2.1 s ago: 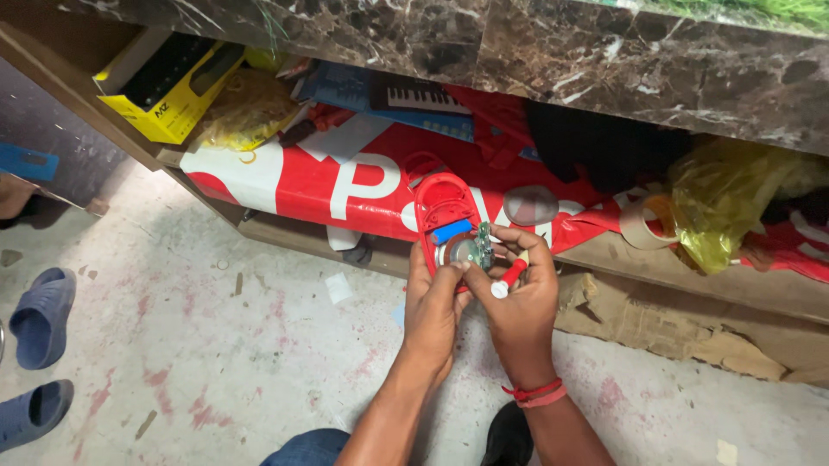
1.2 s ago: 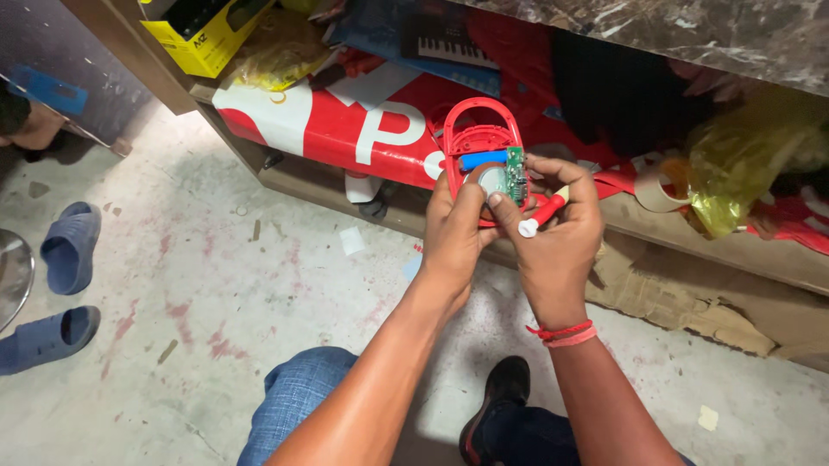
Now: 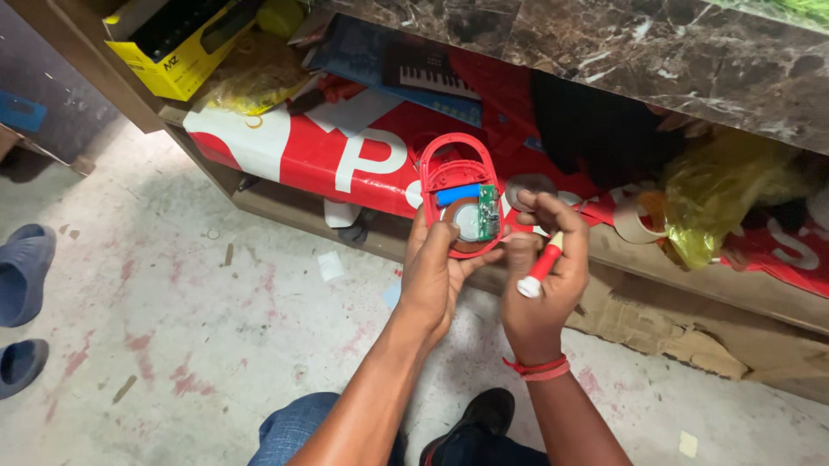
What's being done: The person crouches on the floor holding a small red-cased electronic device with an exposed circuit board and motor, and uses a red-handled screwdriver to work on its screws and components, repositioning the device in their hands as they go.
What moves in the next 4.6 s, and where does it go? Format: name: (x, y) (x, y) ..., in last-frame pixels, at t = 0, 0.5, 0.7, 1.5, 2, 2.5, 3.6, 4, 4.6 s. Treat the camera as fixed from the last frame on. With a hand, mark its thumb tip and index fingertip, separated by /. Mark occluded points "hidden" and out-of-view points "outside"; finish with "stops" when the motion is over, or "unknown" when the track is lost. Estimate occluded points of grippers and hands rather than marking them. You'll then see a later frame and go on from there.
red-cased device with exposed circuit board: (460, 195) (452, 208) (443, 211) (463, 186) (457, 183) (440, 189) stops
red-handled screwdriver with white cap: (547, 260) (540, 262) (537, 245) (589, 229) (566, 247) (529, 273) (519, 263) (494, 270) (497, 273)
left hand: (451, 225)/(458, 190) (444, 238)/(450, 202) (434, 238)/(441, 203) (455, 216)/(465, 180) (448, 214)/(457, 180) (433, 223)/(439, 179) (421, 219)/(436, 187) (424, 224)/(438, 183) (425, 224)/(438, 184)
right hand: (513, 230)/(540, 195) (524, 233)/(533, 221) (506, 227)/(512, 222) (571, 217)/(571, 201) (548, 238)/(562, 217) (505, 267)/(520, 254) (496, 261)/(512, 244) (469, 266)/(481, 249) (473, 267)/(488, 251)

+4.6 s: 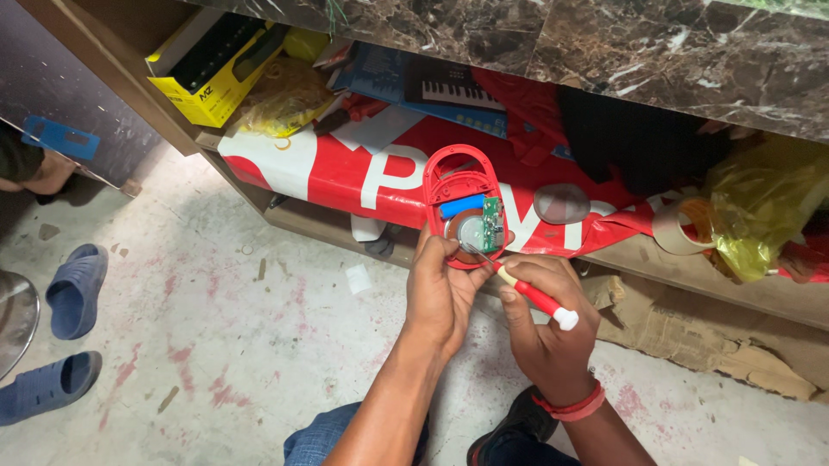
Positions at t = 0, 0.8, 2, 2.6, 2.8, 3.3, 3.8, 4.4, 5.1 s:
red-cased device with exposed circuit board: (464, 207) (465, 208) (472, 209) (476, 210) (488, 214) (511, 220) (512, 219) (514, 222) (517, 224)
red-handled screwdriver with white cap: (528, 291) (565, 277) (577, 275) (571, 273) (559, 279) (561, 277) (562, 276) (564, 274) (569, 272)
left hand: (452, 241)/(464, 199) (458, 242)/(463, 198) (467, 241)/(473, 204) (458, 236)/(479, 205) (460, 234)/(488, 212) (485, 251)/(493, 208) (484, 252)/(497, 208) (489, 255)/(495, 209) (492, 260)/(499, 214)
right hand: (503, 285)/(518, 268) (544, 268)/(558, 250) (554, 263)/(556, 240) (514, 268)/(546, 246) (504, 272)/(538, 255) (507, 269)/(541, 252) (507, 269)/(541, 253) (511, 267)/(546, 249) (522, 267)/(548, 245)

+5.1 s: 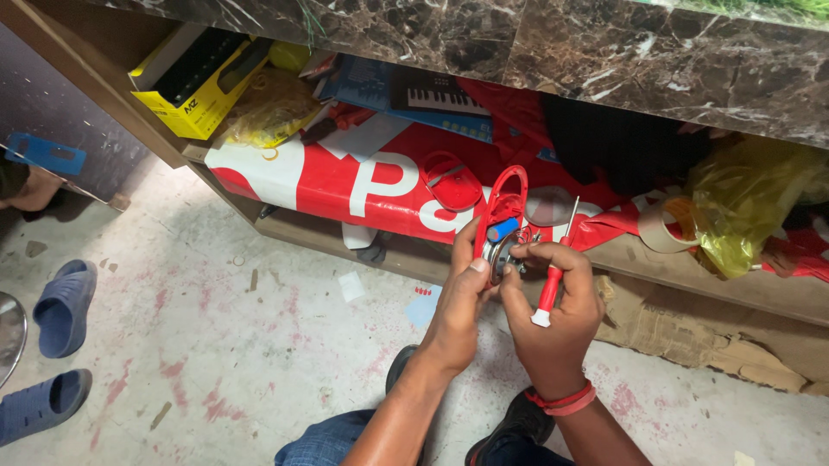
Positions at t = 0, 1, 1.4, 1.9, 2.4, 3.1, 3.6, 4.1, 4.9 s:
red-cased device with exposed circuit board: (503, 228) (494, 226) (492, 226) (493, 228) (490, 226) (476, 219) stops
red-handled screwdriver with white cap: (554, 274) (551, 285) (558, 282) (562, 286) (569, 276) (579, 272) (586, 263) (563, 279) (551, 287)
left hand: (479, 264)/(485, 218) (479, 261)/(478, 217) (493, 263)/(486, 216) (494, 265)/(486, 219) (498, 263)/(486, 217) (509, 274)/(476, 215) (477, 261)/(470, 220) (484, 265)/(477, 218) (487, 270)/(481, 227)
right hand: (509, 271)/(533, 248) (506, 271)/(526, 259) (509, 274)/(532, 258) (513, 272)/(536, 259) (516, 274)/(544, 254) (526, 282)/(549, 254) (532, 262)/(562, 239) (506, 271)/(538, 253) (500, 276)/(526, 259)

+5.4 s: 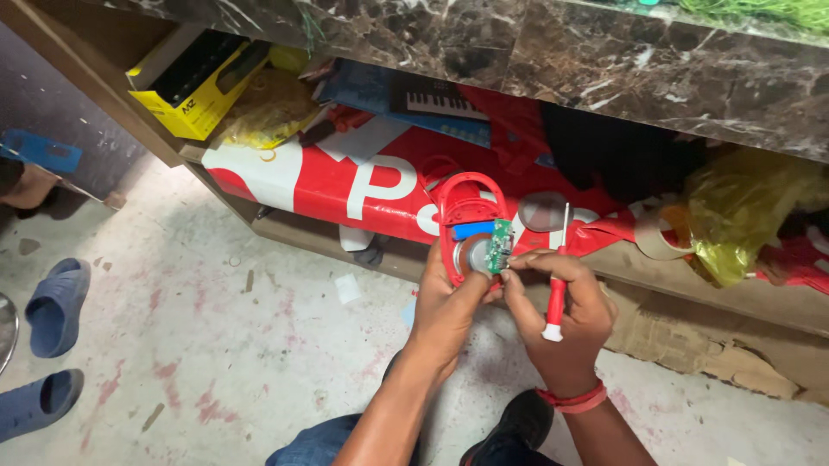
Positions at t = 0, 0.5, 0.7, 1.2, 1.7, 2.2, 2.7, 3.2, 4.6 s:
red-cased device with exposed circuit board: (474, 230) (479, 230) (478, 230) (480, 228) (479, 229) (476, 230) (465, 247) (458, 250) (452, 259)
red-handled screwdriver with white cap: (557, 286) (545, 291) (539, 295) (530, 297) (525, 297) (522, 299) (510, 287) (509, 291) (540, 273)
left hand: (487, 271)/(482, 230) (489, 272)/(484, 228) (486, 275)/(484, 233) (487, 276)/(482, 233) (487, 271)/(482, 232) (485, 265)/(482, 230) (471, 264)/(473, 242) (463, 250)/(473, 241) (478, 257)/(461, 236)
right hand: (507, 274)/(531, 261) (503, 277)/(524, 265) (501, 278)/(517, 265) (497, 277)/(516, 267) (497, 277)/(510, 268) (495, 279)/(507, 267) (489, 279)/(499, 261) (487, 281)/(494, 265) (496, 280)/(515, 256)

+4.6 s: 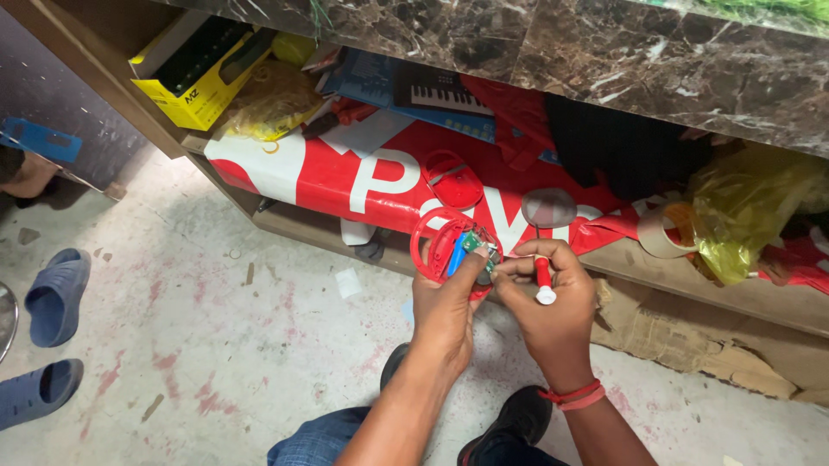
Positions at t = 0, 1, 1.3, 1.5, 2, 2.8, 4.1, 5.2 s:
left hand: (481, 252)/(465, 231) (481, 253)/(467, 233) (483, 253)/(472, 236) (485, 256)/(474, 238) (483, 256)/(472, 238) (474, 253)/(466, 236) (487, 251)/(481, 239) (471, 257)/(472, 233)

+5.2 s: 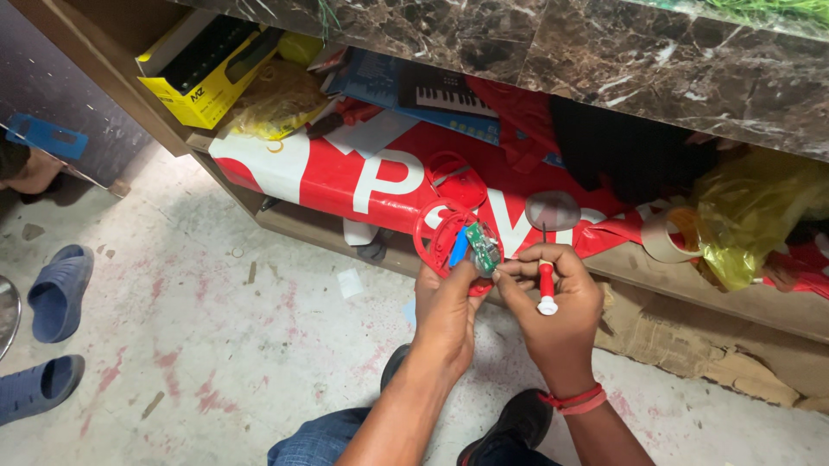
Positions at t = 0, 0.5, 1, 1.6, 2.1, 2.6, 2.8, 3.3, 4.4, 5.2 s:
red-cased device with exposed circuit board: (456, 246) (463, 248) (464, 248) (460, 250) (466, 255) stops
left hand: (475, 258)/(475, 235) (489, 270)/(479, 237) (489, 272)/(482, 240) (481, 266)/(483, 236) (476, 263)/(481, 244) (478, 265)/(482, 249) (480, 266)/(482, 249) (483, 267)/(488, 250) (490, 271)/(488, 250) (490, 272)/(488, 251)
right hand: (502, 275)/(521, 256) (502, 277)/(522, 258) (503, 276)/(522, 257) (498, 278)/(527, 252) (495, 284)/(528, 236) (494, 286)/(522, 240) stops

